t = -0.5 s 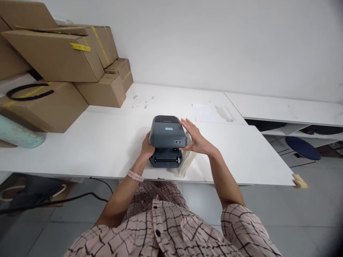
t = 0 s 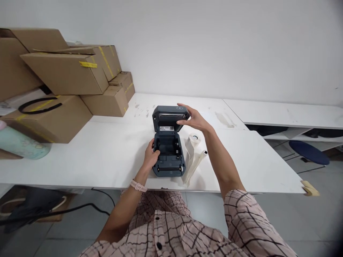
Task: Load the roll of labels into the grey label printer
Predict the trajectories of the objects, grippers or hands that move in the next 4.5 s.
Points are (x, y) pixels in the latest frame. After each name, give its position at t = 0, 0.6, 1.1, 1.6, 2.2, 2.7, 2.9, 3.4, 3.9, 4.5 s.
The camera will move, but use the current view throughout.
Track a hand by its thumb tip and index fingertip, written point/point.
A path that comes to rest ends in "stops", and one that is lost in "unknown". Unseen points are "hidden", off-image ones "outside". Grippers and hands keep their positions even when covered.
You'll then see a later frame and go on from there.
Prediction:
small white label roll: (203, 154) (203, 154) (203, 154) (204, 153) (166, 151) (167, 151) (168, 151) (168, 152) hidden hidden
left hand: (159, 152)/(156, 138) (159, 151)/(156, 138) (159, 152)/(156, 138) (159, 152)/(156, 138) (160, 151)/(156, 138) (163, 149)/(157, 138) (163, 148)/(156, 138) (165, 176)/(154, 161) (153, 165)/(148, 154) (162, 158)/(157, 150)
right hand: (177, 123)/(176, 105) (175, 110)/(173, 107) (207, 142)/(207, 129) (201, 156)/(193, 148) (169, 155)/(164, 151) (172, 168)/(164, 164) (168, 178)/(161, 171) (191, 103)/(188, 95) (182, 152)/(177, 143) (180, 160)/(183, 152)

